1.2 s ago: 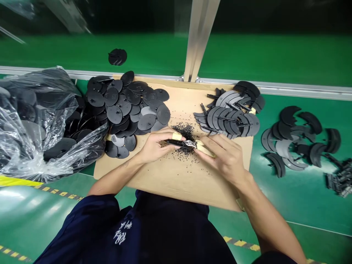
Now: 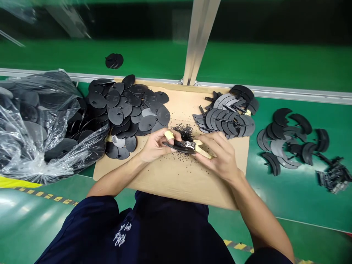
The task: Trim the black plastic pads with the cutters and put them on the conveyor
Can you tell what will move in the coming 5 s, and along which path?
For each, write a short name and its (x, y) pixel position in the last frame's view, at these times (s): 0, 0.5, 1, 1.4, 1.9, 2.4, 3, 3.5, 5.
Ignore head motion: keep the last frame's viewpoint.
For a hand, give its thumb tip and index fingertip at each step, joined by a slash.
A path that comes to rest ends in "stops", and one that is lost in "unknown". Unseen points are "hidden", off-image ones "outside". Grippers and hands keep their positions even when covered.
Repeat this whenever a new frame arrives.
yellow-handled cutters: (199, 148) (196, 147) (205, 146) (200, 157) (216, 167) (225, 170) (232, 158) stops
black round plastic pad: (179, 147) (178, 146) (174, 145) (177, 191) (174, 70) (159, 63) (129, 64) stops
black round plastic pad: hidden hidden hidden hidden hidden hidden hidden (163, 114) (188, 152)
black curved plastic piece: hidden hidden hidden hidden hidden hidden (198, 109) (201, 121) (194, 146)
left hand: (177, 150)/(169, 143) (177, 150)/(168, 144) (174, 144)/(165, 138) (181, 157)/(181, 147) (166, 68)/(171, 68) (161, 67)/(161, 68) (195, 102)/(196, 105) (166, 115)/(168, 106) (185, 143)/(194, 133)
right hand: (192, 150)/(192, 137) (193, 150)/(193, 137) (195, 149)/(199, 137) (197, 150)/(192, 149) (210, 164)/(209, 155) (219, 168)/(219, 157) (211, 142)/(210, 129) (198, 117)/(195, 112) (187, 149)/(186, 142)

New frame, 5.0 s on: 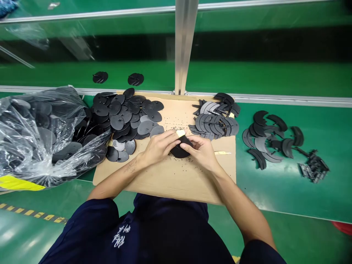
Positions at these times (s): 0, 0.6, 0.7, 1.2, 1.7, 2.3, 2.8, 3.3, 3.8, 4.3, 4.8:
yellow-handled cutters: (219, 153) (219, 153) (219, 153) (219, 153) (219, 153) (219, 153) (210, 151) (201, 149) (192, 142) (191, 147) (191, 148)
black round plastic pad: (180, 148) (178, 145) (179, 144) (174, 144) (176, 145) (177, 146) (168, 132) (178, 144) (171, 139) (168, 143) (169, 144)
left hand: (178, 141)/(185, 132) (179, 141)/(183, 132) (180, 141)/(181, 134) (179, 147)/(182, 138) (180, 148)/(182, 139) (165, 149)/(183, 137) (171, 127)/(171, 124) (185, 146)/(185, 138) (178, 143)/(177, 137) (176, 145)/(177, 140) (176, 147)/(177, 141)

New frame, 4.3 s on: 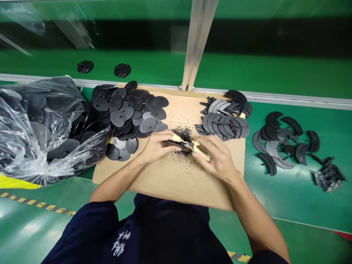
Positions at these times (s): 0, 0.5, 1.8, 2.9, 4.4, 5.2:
yellow-handled cutters: (197, 149) (198, 151) (210, 149) (201, 151) (205, 149) (227, 146)
black round plastic pad: (175, 145) (176, 147) (182, 147) (183, 150) (148, 72) (148, 72)
left hand: (183, 148)/(184, 141) (183, 150)/(183, 144) (177, 143)/(185, 141) (179, 148)/(186, 145) (193, 120)/(190, 120) (208, 130)/(205, 126)
right hand: (193, 152)/(192, 139) (194, 152)/(191, 142) (201, 155)/(202, 140) (198, 154)/(196, 144) (201, 150)/(203, 141) (220, 143)/(218, 134)

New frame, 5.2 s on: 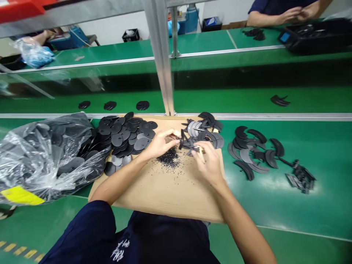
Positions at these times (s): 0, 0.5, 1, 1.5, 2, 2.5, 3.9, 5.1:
yellow-handled cutters: (200, 153) (191, 150) (184, 149) (188, 149) (184, 151) (185, 152) (179, 159) (180, 159)
black round plastic pad: hidden (141, 139) (152, 148) (168, 153) (169, 153) (169, 153) (164, 156) (163, 157)
black curved plastic piece: (185, 142) (179, 156) (172, 155) (177, 153) (174, 154) (175, 154) hidden hidden
left hand: (182, 140)/(181, 138) (146, 143)/(147, 142) (148, 144)/(151, 141) (161, 150)/(170, 149) (166, 152)/(167, 146) (165, 152)/(166, 144) (166, 157)/(169, 149) (167, 159)/(168, 153)
right hand: (193, 150)/(192, 144) (177, 150)/(183, 151) (171, 149)/(179, 151) (175, 148)/(179, 146) (171, 150)/(177, 150) (172, 150)/(177, 149) (168, 158)/(170, 157) (170, 159)/(171, 156)

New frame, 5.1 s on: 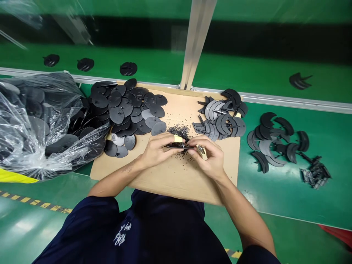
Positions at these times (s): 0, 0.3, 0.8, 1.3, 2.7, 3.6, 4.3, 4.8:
yellow-handled cutters: (201, 150) (205, 146) (199, 148) (199, 145) (198, 155) (194, 154) (198, 147) (195, 148)
left hand: (183, 149)/(185, 142) (182, 147)/(186, 139) (182, 149)/(187, 141) (181, 149)/(185, 142) (177, 141)/(174, 142) (174, 143)/(184, 142) (180, 146)/(184, 140) (180, 149)/(186, 141)
right hand: (187, 149)/(188, 145) (196, 144)/(193, 139) (196, 144)/(192, 141) (200, 140)/(198, 143) (197, 148)/(189, 149) (199, 149)/(192, 147) (198, 143)/(192, 141) (196, 142)/(190, 141)

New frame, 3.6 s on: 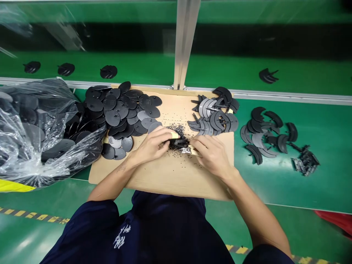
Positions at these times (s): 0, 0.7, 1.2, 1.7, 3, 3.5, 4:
yellow-handled cutters: (191, 150) (194, 143) (191, 144) (191, 145) (198, 148) (196, 149) (189, 150)
black round plastic pad: (178, 143) (176, 137) (179, 138) (179, 139) (178, 152) (179, 137) (151, 70)
left hand: (171, 140)/(180, 139) (177, 143)/(180, 136) (177, 145)/(182, 137) (178, 150)/(181, 139) (172, 145)/(178, 142) (173, 128)/(173, 129) (153, 62)/(149, 63)
right hand: (195, 145)/(188, 144) (194, 140)/(188, 138) (192, 139)/(186, 138) (189, 138)/(188, 138) (196, 144)/(192, 142) (201, 141)/(193, 139) (194, 146)/(188, 144)

